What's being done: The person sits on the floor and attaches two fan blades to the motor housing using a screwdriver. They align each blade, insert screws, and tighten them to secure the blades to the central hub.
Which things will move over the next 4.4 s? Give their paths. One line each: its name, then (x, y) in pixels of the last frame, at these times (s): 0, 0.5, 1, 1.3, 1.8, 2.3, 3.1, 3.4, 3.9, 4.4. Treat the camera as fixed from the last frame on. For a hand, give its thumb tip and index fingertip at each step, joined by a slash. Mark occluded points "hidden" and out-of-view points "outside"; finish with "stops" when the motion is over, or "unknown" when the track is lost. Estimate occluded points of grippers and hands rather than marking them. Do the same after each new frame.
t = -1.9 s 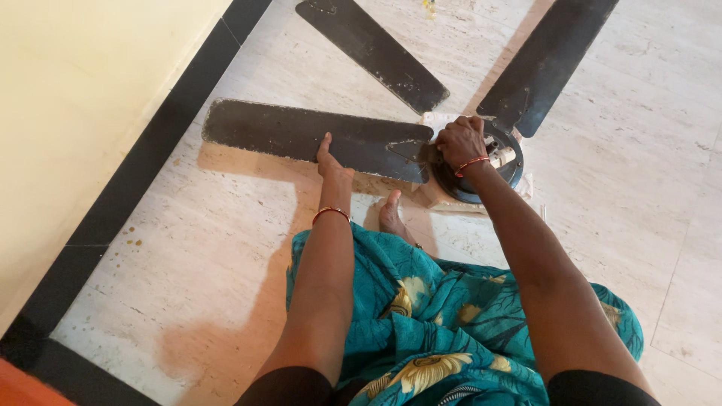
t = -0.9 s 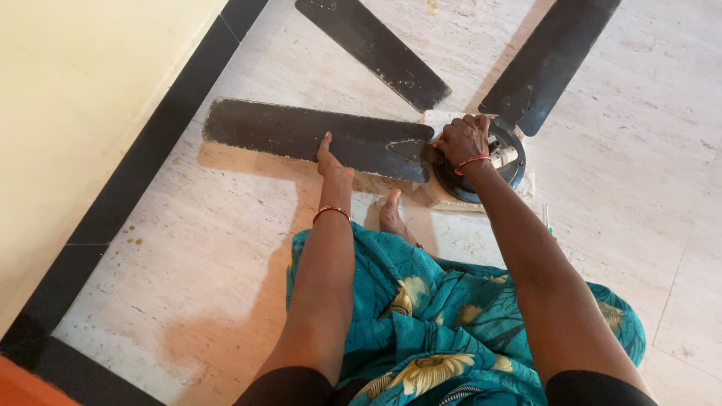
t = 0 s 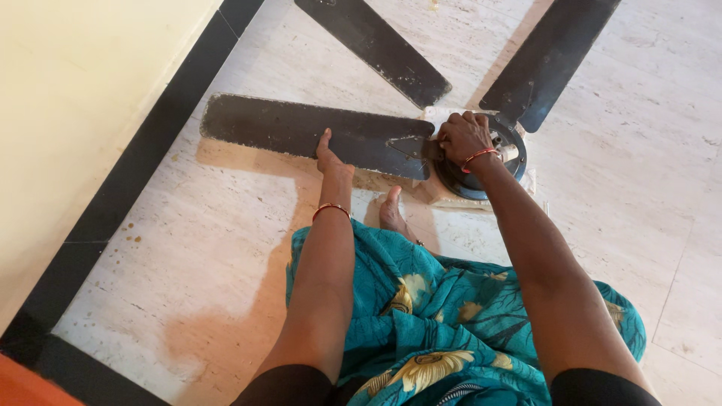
right hand: (439, 147)/(441, 139) (436, 147)/(442, 142) (434, 145)/(443, 139) (437, 147)/(445, 137) (437, 143)/(442, 138) (440, 147)/(443, 138) (443, 145)/(445, 136) (431, 149)/(439, 132) (559, 222)/(566, 222) (526, 234)/(525, 228)

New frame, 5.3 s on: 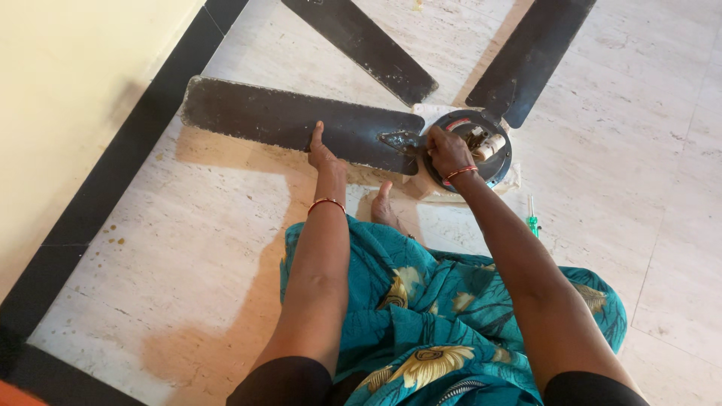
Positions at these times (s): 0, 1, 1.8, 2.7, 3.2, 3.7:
left hand: (320, 121)/(319, 127) (298, 126)/(306, 130) (289, 136)/(294, 137) stops

